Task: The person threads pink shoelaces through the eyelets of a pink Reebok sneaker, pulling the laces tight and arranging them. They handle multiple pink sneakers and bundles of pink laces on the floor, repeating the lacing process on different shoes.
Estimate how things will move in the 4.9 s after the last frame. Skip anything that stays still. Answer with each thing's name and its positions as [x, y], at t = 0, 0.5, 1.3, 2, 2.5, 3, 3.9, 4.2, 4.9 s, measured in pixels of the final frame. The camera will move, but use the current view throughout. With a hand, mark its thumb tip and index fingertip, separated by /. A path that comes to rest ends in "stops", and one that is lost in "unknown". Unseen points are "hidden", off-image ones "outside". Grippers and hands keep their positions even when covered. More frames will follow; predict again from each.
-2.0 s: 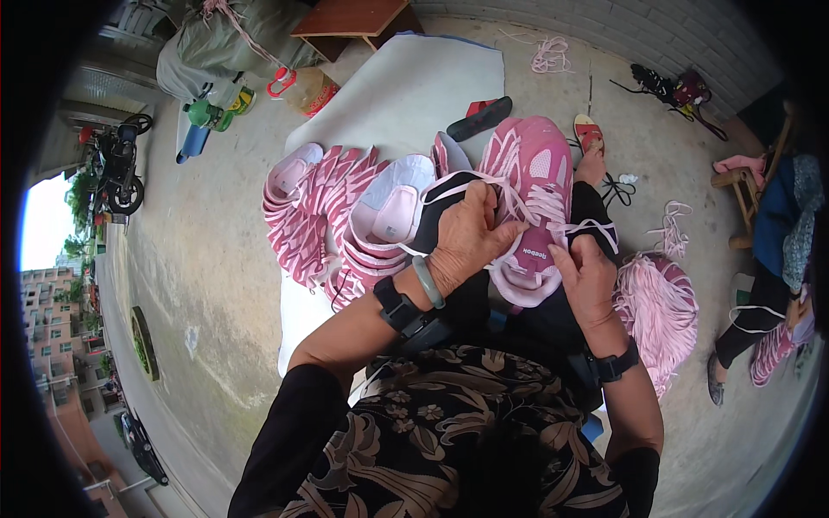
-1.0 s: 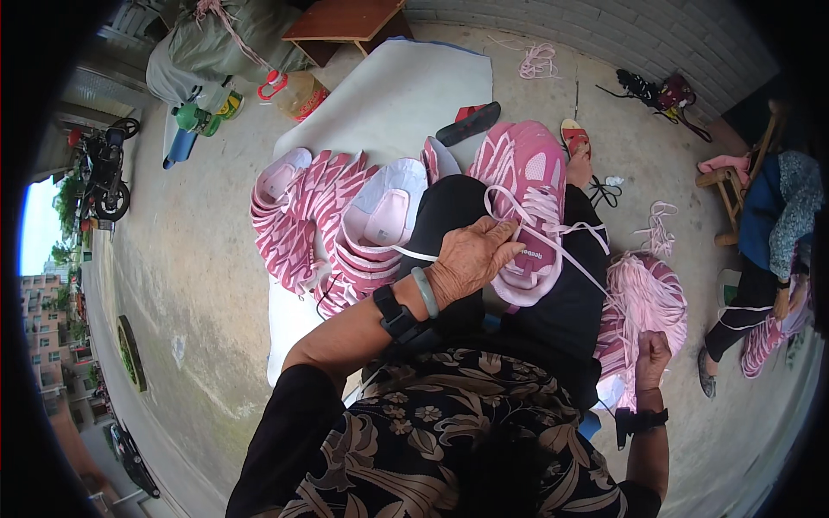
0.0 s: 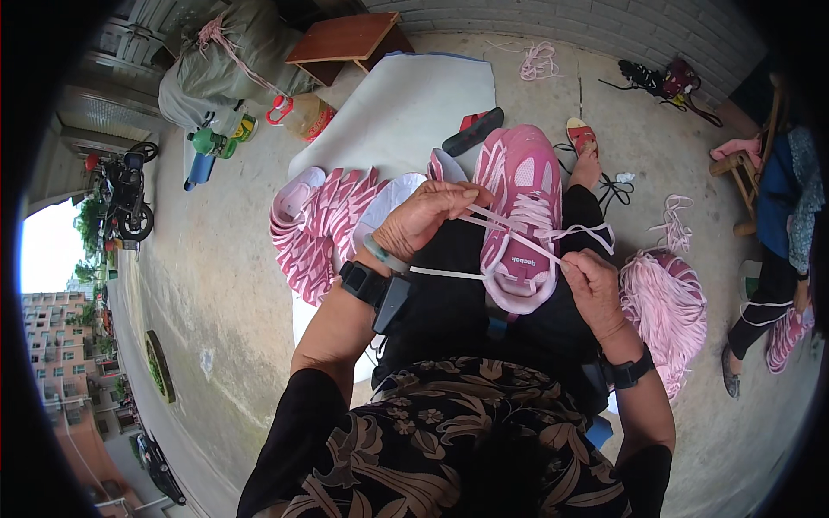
pink shoelace: [527, 220] [531, 223] [551, 238] [526, 224] [528, 228] [529, 230] [525, 224] stops
left hand: [470, 185]/[485, 202] [513, 203]/[509, 208] [542, 246]/[543, 234] [290, 267]/[288, 265] [233, 261]/[245, 251] [259, 244]/[260, 245] [471, 251]/[473, 264] [484, 216]/[486, 232] [480, 227]/[482, 233]
right hand: [567, 267]/[567, 259] [632, 320]/[635, 317] [554, 261]/[564, 225] [563, 243]/[572, 222] [600, 297]/[602, 285] [709, 347]/[712, 335] [569, 251]/[561, 258] [570, 236]/[564, 248] [559, 243]/[562, 247]

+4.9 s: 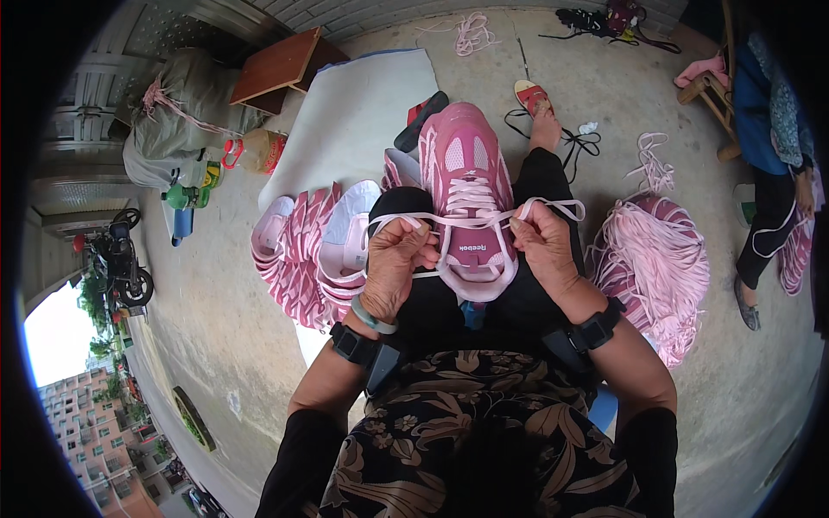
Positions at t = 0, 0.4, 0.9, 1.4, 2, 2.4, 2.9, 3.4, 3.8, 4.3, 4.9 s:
pink shoelace: [471, 207] [474, 206] [478, 205] [474, 206] [473, 202] [492, 212] [474, 200] [473, 202] [474, 216] [472, 217] [470, 209]
left hand: [423, 224]/[427, 231] [430, 223]/[431, 236] [449, 218]/[446, 233] [468, 248]/[445, 226] [454, 243]/[451, 213] [465, 250]/[463, 222] [486, 237]/[485, 221] [493, 241]/[488, 233] [442, 266]/[448, 254] [301, 272]/[299, 271] [490, 281]/[487, 276]
right hand: [512, 220]/[516, 223] [510, 221]/[514, 222] [508, 248]/[533, 244] [505, 246]/[520, 243] [474, 234]/[472, 230] [615, 310]/[616, 305] [498, 250]/[516, 215] [513, 248]/[511, 217] [522, 256]/[523, 240] [621, 272]/[619, 264] [566, 238]/[563, 252]

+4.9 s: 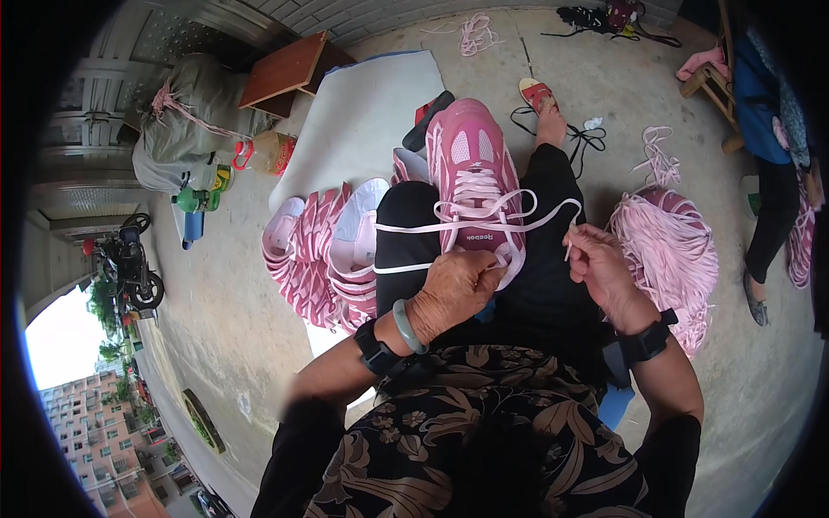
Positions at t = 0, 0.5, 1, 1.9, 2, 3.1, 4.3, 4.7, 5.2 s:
pink shoelace: [477, 201] [510, 186] [499, 188] [460, 208] [458, 208] [424, 220] [301, 239] [333, 227] [348, 235]
left hand: [498, 270]/[495, 266] [505, 245]/[500, 229] [495, 245]/[508, 233] [505, 228]/[515, 230] [506, 229]/[515, 231] [412, 236]/[412, 228] [467, 233]/[468, 241] [463, 219]/[463, 223] [464, 224]/[463, 225]
right hand: [573, 227]/[570, 241] [523, 216]/[522, 224] [514, 223]/[522, 221] [523, 219]/[526, 224] [528, 216]/[530, 217] [486, 250]/[485, 254] [476, 246]/[478, 253] [489, 235]/[481, 233] [480, 232]/[473, 230]

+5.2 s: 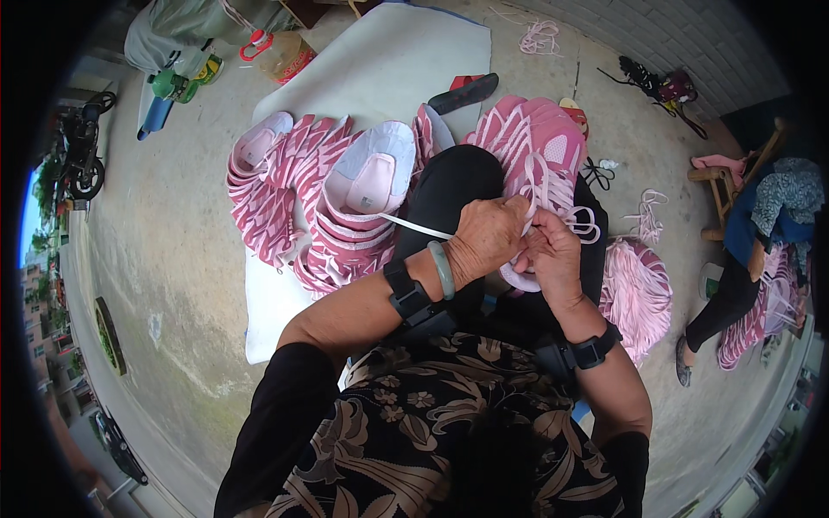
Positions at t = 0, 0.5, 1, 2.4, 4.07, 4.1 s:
pink Reebok sneaker upper: [544, 190] [546, 200] [538, 192] [537, 171] [532, 168] [531, 167]
pink shoelace: [548, 201] [589, 246] [551, 190] stops
pink Reebok sneaker upper: [369, 174] [369, 174] [369, 174] [347, 185] [313, 186] [313, 185]
left hand: [518, 214]/[516, 214] [510, 203]/[518, 208] [336, 179]/[331, 174] [313, 160]/[306, 181] [272, 239]/[280, 224] [271, 239]/[280, 223]
right hand: [526, 227]/[521, 223] [582, 284]/[581, 287] [559, 249]/[569, 241] [576, 196]/[572, 194] stops

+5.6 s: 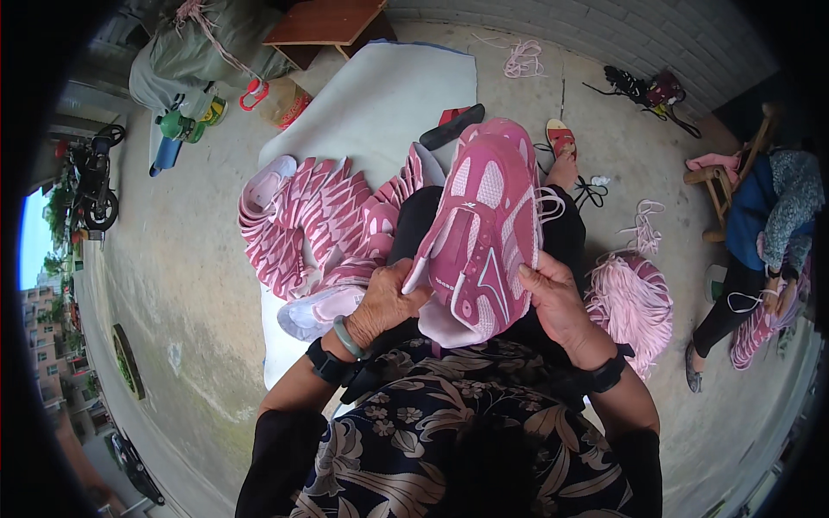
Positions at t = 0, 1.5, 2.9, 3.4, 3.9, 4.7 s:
pink Reebok sneaker upper: [479, 240] [487, 213] [497, 211] [501, 211] [501, 211] [508, 208]
pink shoelace: hidden hidden [614, 270] [650, 191] [555, 233] [536, 188]
left hand: [429, 288]/[424, 282] [476, 258]/[461, 213] [470, 273]/[467, 201] [546, 202]/[542, 206] [531, 230]/[530, 228] [535, 203]/[527, 193]
right hand: [523, 266]/[510, 245] [552, 231]/[566, 204] [620, 258]/[621, 256] [718, 189]/[717, 192] [588, 222]/[589, 207] [536, 200]/[529, 197]

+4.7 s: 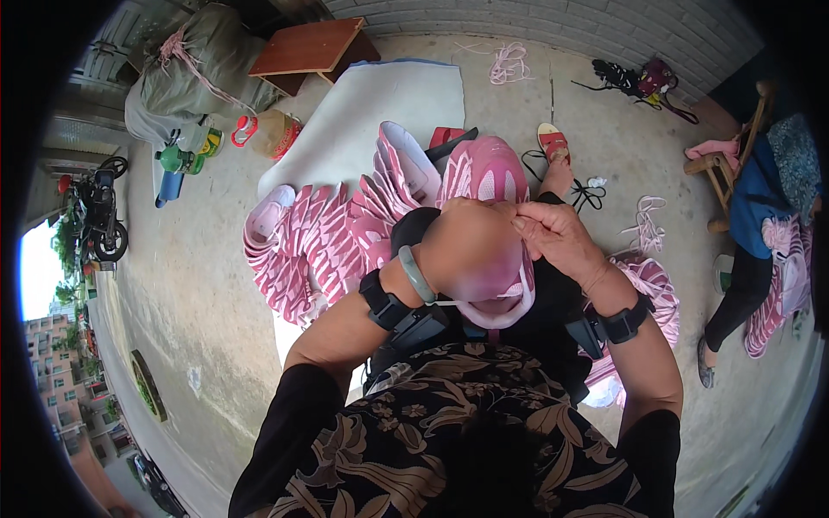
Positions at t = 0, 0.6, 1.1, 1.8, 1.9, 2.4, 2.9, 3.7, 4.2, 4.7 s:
pink shoelace: [516, 215] [500, 211] [505, 217] [504, 216] [501, 216] [496, 220] [498, 224] [506, 220] [500, 221] [486, 224]
left hand: [515, 231]/[507, 221] [482, 221]/[477, 218] [495, 237]/[483, 222] [496, 230]/[494, 214] [496, 231]/[494, 216] [417, 204]/[408, 205] [454, 239]/[461, 218] [127, 86]/[133, 80] unknown
right hand: [516, 228]/[510, 224] [522, 214]/[522, 212] [515, 223]/[519, 223] [511, 223]/[519, 223] [505, 221]/[512, 220] [536, 225]/[532, 213] [562, 235]/[560, 224] unknown

